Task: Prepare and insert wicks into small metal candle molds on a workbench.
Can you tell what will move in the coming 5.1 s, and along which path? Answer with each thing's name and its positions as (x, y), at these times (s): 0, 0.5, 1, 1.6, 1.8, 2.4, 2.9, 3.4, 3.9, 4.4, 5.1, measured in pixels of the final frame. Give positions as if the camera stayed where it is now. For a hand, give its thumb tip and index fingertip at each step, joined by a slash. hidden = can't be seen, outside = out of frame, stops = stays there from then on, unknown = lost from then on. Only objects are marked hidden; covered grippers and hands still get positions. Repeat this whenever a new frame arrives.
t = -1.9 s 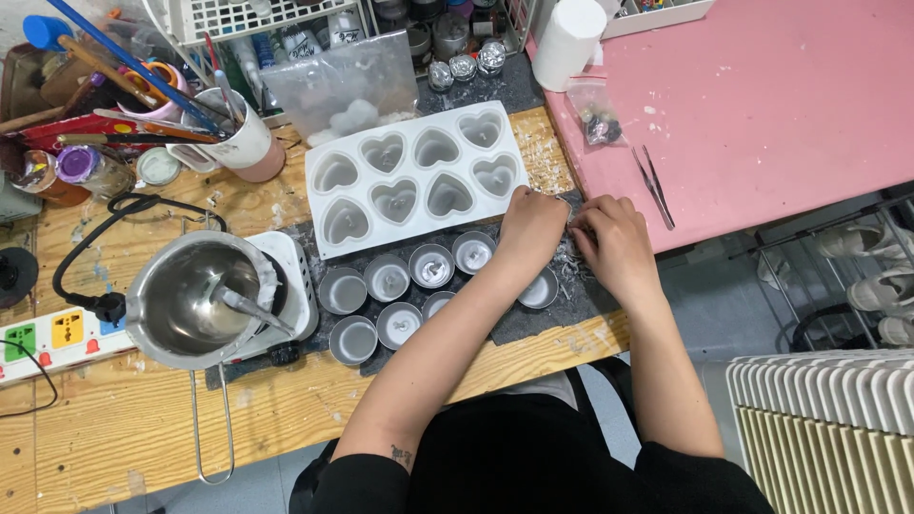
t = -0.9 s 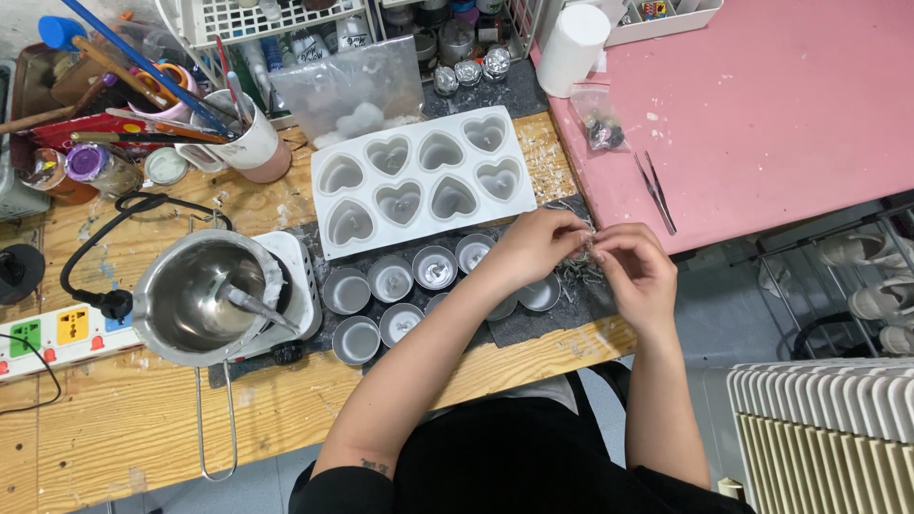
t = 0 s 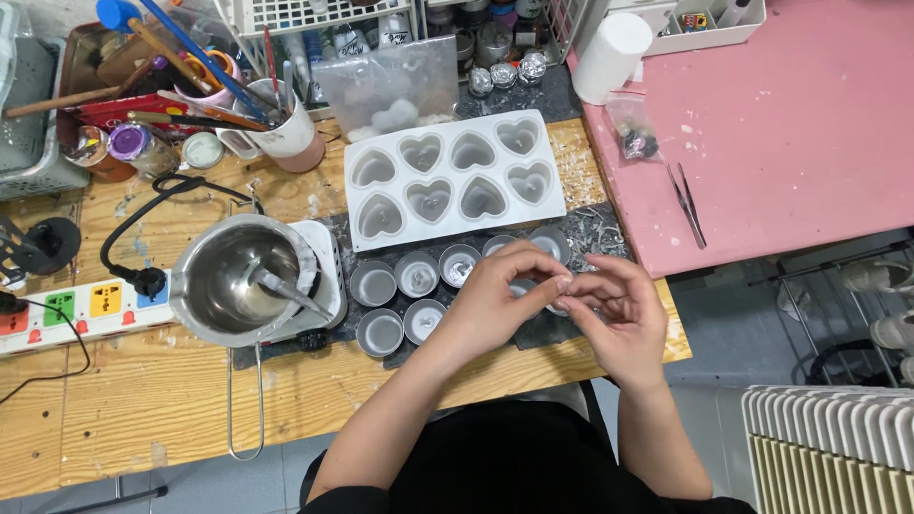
short wick with metal tab: (563, 290) (531, 301) (508, 301) (494, 284) (492, 285) (519, 248) (409, 170) (368, 170) stops
left hand: (563, 286)/(565, 277) (520, 302)/(525, 291) (496, 308)/(503, 289) (480, 298)/(479, 278) (479, 299)/(480, 278) (469, 278)/(461, 242) (464, 280)/(434, 241) stops
right hand: (567, 302)/(594, 258) (548, 314)/(553, 302) (518, 311)/(524, 299) (510, 294)/(510, 281) (508, 293)/(508, 280) (528, 254)/(526, 241) (427, 173)/(423, 161) (377, 172)/(379, 165) stops

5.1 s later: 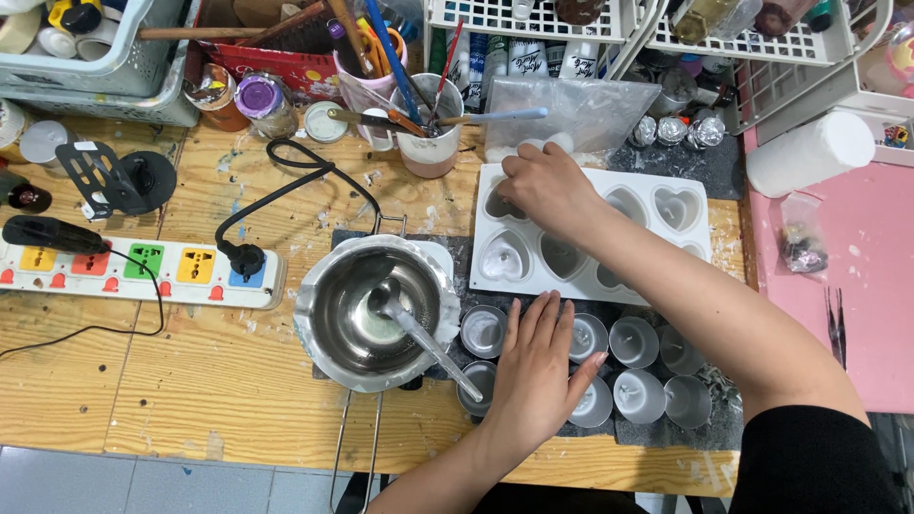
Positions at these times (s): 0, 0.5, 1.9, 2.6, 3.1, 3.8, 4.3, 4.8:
short wick with metal tab: hidden hidden hidden hidden (774, 410) (784, 444) (791, 460) (751, 453)
left hand: (601, 358)/(564, 305) (601, 358)/(564, 305) (677, 397)/(670, 352) (710, 355)/(716, 343) (764, 421)/(762, 392) (768, 450)/(774, 430) (750, 424)/(754, 420) (722, 452)/(743, 435)
right hand: (520, 197)/(516, 196) (521, 197)/(516, 195) (772, 369)/(780, 353) (732, 388)/(734, 369) (784, 432)/(795, 415) (784, 450)/(795, 444) (810, 470)/(820, 469) (764, 468)/(788, 464)

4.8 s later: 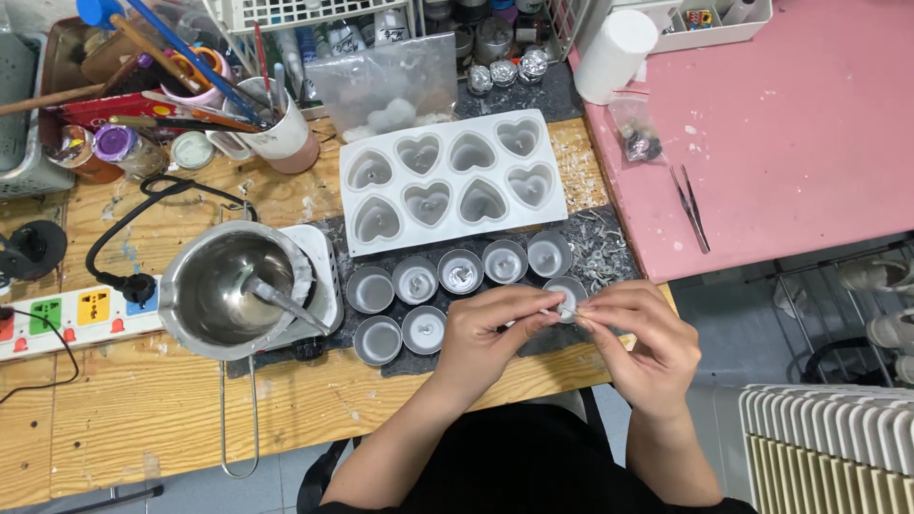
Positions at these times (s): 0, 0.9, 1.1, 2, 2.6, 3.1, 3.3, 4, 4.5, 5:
short wick with metal tab: (567, 310) (518, 307) (513, 304) (470, 154) stops
left hand: (549, 319)/(558, 298) (504, 319)/(508, 293) (501, 316)/(502, 291) (450, 275)/(453, 269) stops
right hand: (581, 320)/(590, 307) (533, 314)/(537, 302) (531, 315)/(532, 300) (473, 155)/(475, 148) stops

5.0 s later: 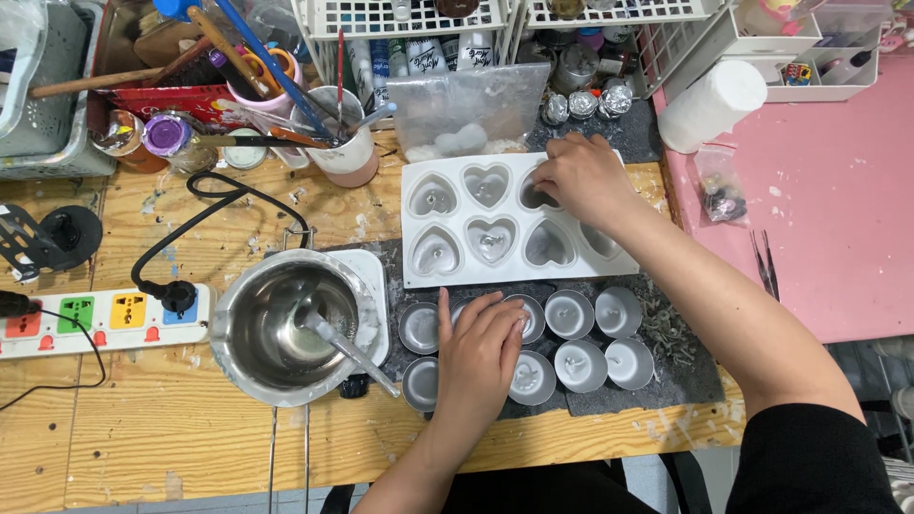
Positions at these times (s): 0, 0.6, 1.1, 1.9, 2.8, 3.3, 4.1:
short wick with metal tab: hidden (533, 330) (563, 353) (572, 355) (546, 245) stops
left hand: (520, 325)/(523, 317) (538, 340)/(535, 318) (562, 374)/(561, 350) (559, 369)/(558, 350) (549, 340)/(519, 293) stops
right hand: (544, 191)/(541, 186) (562, 346)/(552, 320) (583, 353)/(581, 345) (589, 363)/(590, 348) (558, 252)/(559, 245) (564, 250)/(558, 245) (556, 247)/(556, 242)

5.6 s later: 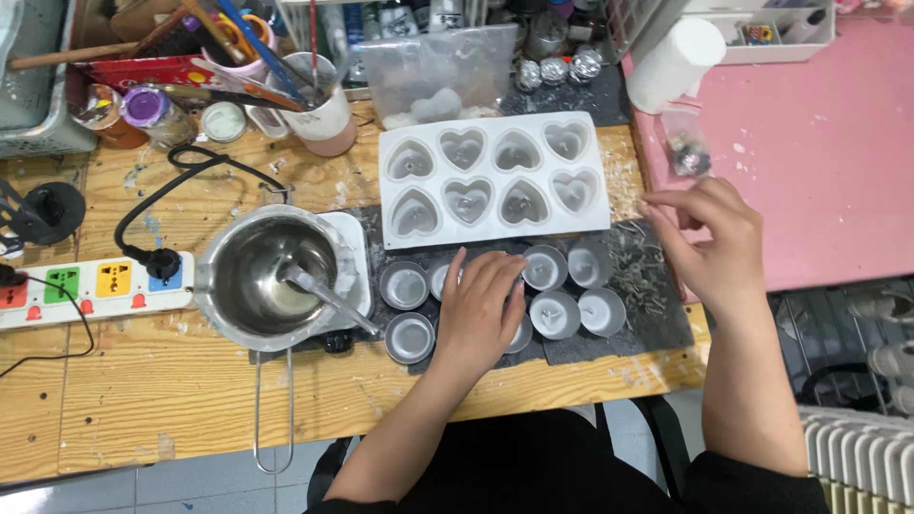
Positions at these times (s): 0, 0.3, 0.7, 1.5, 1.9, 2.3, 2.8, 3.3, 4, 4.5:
short wick with metal tab: hidden hidden hidden hidden hidden hidden hidden hidden (653, 281) (678, 282)
left hand: (520, 291)/(523, 264) (562, 309)/(567, 286) (618, 300)/(622, 274) (611, 269)/(598, 279) (615, 266)/(597, 275) (605, 248)/(596, 255) (613, 249)/(605, 257) (610, 251)/(602, 255) (608, 254)/(614, 254) (679, 278)/(678, 266)
right hand: (648, 213)/(651, 196) (670, 262)/(675, 251) (631, 293)/(632, 275) (631, 288)/(636, 271) (638, 274)/(643, 269) (623, 284)/(636, 263) (622, 283)/(632, 266) (624, 283)/(632, 269) (651, 281)/(659, 275) (679, 291)/(678, 289)

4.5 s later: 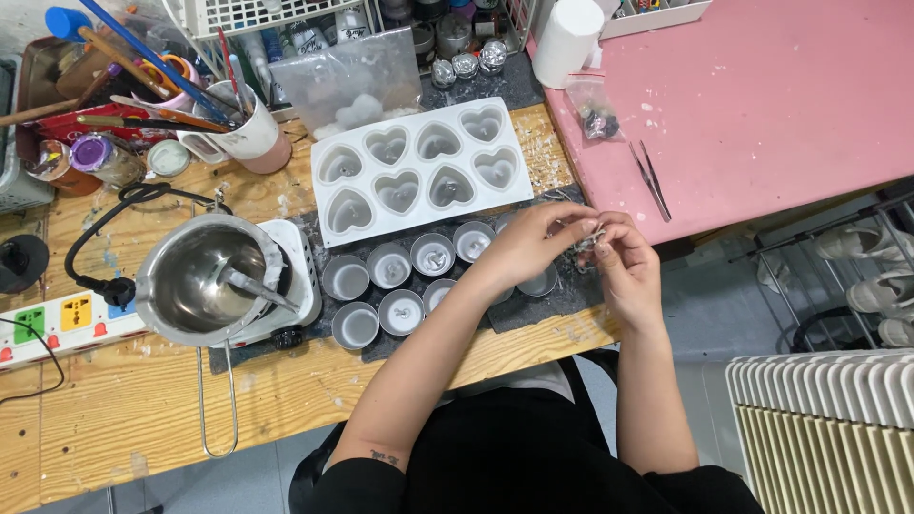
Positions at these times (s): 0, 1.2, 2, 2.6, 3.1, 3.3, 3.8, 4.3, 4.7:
short wick with metal tab: (596, 234) (605, 270) (512, 346) (444, 313) (431, 278) (440, 266) (447, 274) (423, 294) (397, 315)
left hand: (591, 229)/(594, 219) (590, 267)/(592, 260) (501, 357)/(496, 343) (429, 327)/(429, 308) (432, 288)/(424, 265) (433, 277)/(426, 257) (449, 287)/(436, 263) (428, 307)/(414, 283) (404, 324)/(391, 302)
right hand: (600, 243)/(599, 242) (616, 271)/(617, 265) (528, 345)/(518, 334) (455, 322)/(452, 302) (439, 277)/(434, 265) (448, 269)/(449, 257) (457, 282)/(455, 269) (438, 297)/(432, 286) (411, 319)/(402, 308)

